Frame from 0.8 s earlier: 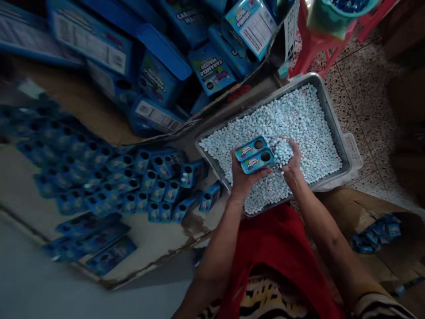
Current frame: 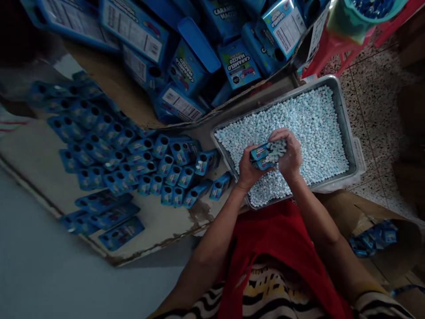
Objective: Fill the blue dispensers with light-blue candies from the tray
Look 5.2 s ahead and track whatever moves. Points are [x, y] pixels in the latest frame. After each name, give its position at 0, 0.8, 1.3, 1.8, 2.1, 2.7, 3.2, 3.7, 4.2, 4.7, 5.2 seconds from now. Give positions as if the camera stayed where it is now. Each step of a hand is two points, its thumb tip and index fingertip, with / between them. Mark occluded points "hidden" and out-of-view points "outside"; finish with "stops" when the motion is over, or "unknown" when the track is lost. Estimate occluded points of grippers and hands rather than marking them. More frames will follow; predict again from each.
blue candy dispenser: [260, 152] [270, 146] [240, 139] [259, 146] [262, 154] [243, 152] [250, 149] [249, 160] [241, 152] [247, 156] [263, 168]
blue candy dispenser: [266, 163] [273, 157] [244, 154] [261, 159] [264, 166] [246, 163] [253, 161] [251, 172] [244, 164] [251, 168] [270, 181]
left hand: [274, 168]/[257, 147] [287, 155]/[264, 143] [260, 159]/[239, 136] [271, 162]/[255, 141] [271, 164]/[262, 147] [256, 169]/[239, 150] [255, 165]/[243, 150] [256, 174]/[248, 156] [253, 171]/[234, 151] [262, 180]/[242, 154] [261, 176]/[256, 162]
right hand: [291, 138]/[272, 145] [296, 157]/[295, 148] [297, 144]/[292, 145] [303, 134]/[287, 142] [290, 140]/[270, 142] [278, 130]/[285, 120] [282, 138]/[277, 139] [264, 152]/[249, 159] [265, 176]/[268, 159] [287, 136]/[283, 137] [295, 134]/[290, 140]

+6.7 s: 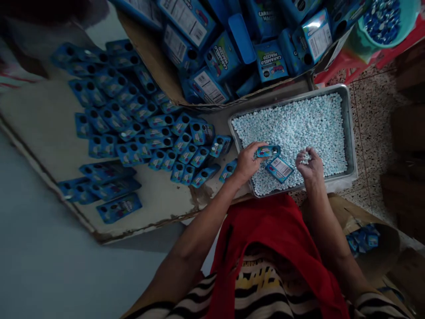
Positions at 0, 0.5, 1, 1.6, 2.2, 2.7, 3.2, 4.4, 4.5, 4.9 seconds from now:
blue candy dispenser: [268, 152] [168, 180] [118, 169] stops
blue candy dispenser: [280, 169] [280, 169] [280, 169] [276, 161] [282, 158] [266, 154] [264, 157] [138, 185] stops
blue candy dispenser: [242, 39] [242, 39] [242, 39] [242, 39] [242, 39] [242, 39] [242, 39] [242, 39] [247, 36] [244, 24]
left hand: [263, 154]/[266, 145] [149, 191]/[135, 191] [141, 170]/[123, 169] [273, 170]/[284, 154] [282, 162]/[287, 153] [266, 156]/[267, 146] [264, 159]/[265, 149] [108, 131]/[95, 124] [165, 39]/[154, 4] [197, 58]/[193, 9]
right hand: [311, 147]/[310, 149] [319, 149]/[318, 152] [313, 154]/[312, 159] [320, 153]/[318, 161] [307, 147]/[296, 150] [277, 135]/[281, 126] [276, 157]/[272, 154] [237, 47]/[235, 29] [220, 50]/[216, 42] [236, 81]/[216, 46]

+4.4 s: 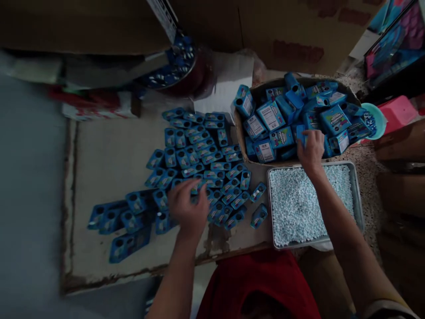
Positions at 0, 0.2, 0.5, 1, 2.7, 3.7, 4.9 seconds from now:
blue candy dispenser: [282, 137] [282, 137] [282, 137] [269, 174] [291, 206] [297, 209] [290, 200]
blue candy dispenser: [301, 135] [299, 133] [302, 131] [307, 176] [312, 202] [301, 221] [306, 210]
left hand: [209, 182]/[202, 175] [260, 133]/[263, 120] [265, 137]/[272, 117] [268, 166]/[273, 165] [294, 191]/[299, 195] [306, 237]/[294, 210] [297, 206]/[288, 191]
right hand: [298, 141]/[298, 134] [283, 138]/[280, 132] [288, 155]/[283, 138] [303, 191]/[316, 163] [314, 206]/[311, 195] [304, 227]/[302, 208] [306, 216]/[310, 211]

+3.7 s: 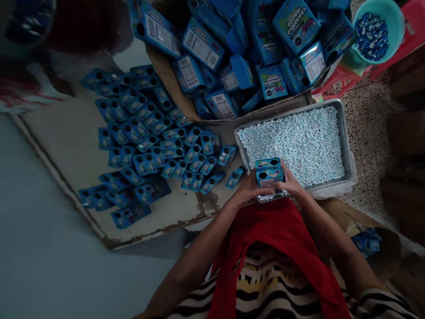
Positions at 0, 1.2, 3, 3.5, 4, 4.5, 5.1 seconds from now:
blue candy dispenser: [268, 165] [258, 156] [261, 145] [280, 147] [274, 158] [277, 158] [264, 154]
blue candy dispenser: [270, 176] [275, 165] [264, 155] [274, 156] [275, 164] [278, 165] [264, 162]
left hand: [272, 191]/[263, 166] [258, 161]/[255, 147] [267, 154]/[258, 146] [284, 162]/[265, 147] [280, 167]/[267, 152] [281, 166]/[276, 150] [266, 163]/[260, 149]
right hand: [271, 181]/[273, 164] [273, 170]/[281, 165] [296, 152]/[294, 142] [307, 150]/[299, 149] [309, 152]/[299, 156] [308, 151]/[294, 154] [310, 164]/[313, 157]

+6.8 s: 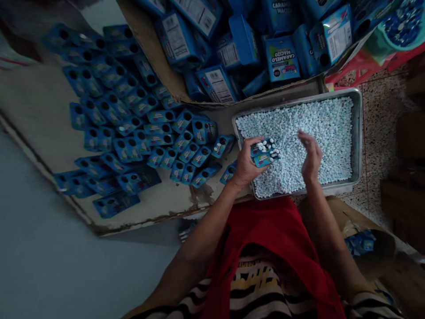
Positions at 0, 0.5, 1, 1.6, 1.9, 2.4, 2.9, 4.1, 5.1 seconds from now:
blue candy dispenser: [260, 149] [255, 147] [263, 148] [257, 159] [260, 149] [262, 156] [266, 162] [262, 154] [142, 171]
blue candy dispenser: [264, 159] [260, 155] [267, 159] [260, 170] [262, 160] [265, 166] [273, 169] stops
left hand: [272, 162]/[260, 142] [265, 161]/[253, 142] [270, 163]/[262, 143] [268, 171]/[260, 154] [267, 164]/[259, 145] [264, 169]/[262, 151] [266, 171]/[268, 156] [261, 159]/[259, 147] [145, 173]/[135, 179]
right hand: [313, 141]/[297, 136] [275, 142]/[281, 136] [312, 141]/[296, 151] [272, 169]/[262, 171] [280, 170]/[284, 159] [295, 136]/[299, 137] [299, 143]/[299, 149] [307, 134]/[304, 145] [311, 151]/[313, 156]

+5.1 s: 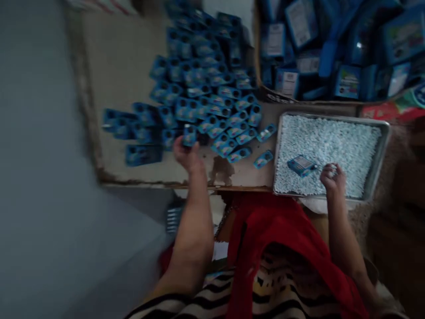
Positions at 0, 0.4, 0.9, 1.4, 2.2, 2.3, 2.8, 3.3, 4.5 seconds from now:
blue candy dispenser: [301, 165] [304, 168] [301, 161] [300, 162] [196, 172] [195, 168] [190, 154] stops
blue candy dispenser: hidden hidden hidden hidden hidden hidden [342, 65] [314, 150] [268, 110]
left hand: [196, 137]/[181, 139] [303, 175]/[301, 166] [304, 166]/[298, 156] [305, 168]/[300, 158] [215, 175]/[194, 174] unknown
right hand: [336, 162]/[337, 167] [342, 162]/[342, 167] [353, 155]/[349, 162] [340, 150]/[325, 165] [335, 140]/[334, 144] [343, 108]/[340, 114] [344, 71]/[357, 58] [318, 149]/[308, 160] unknown

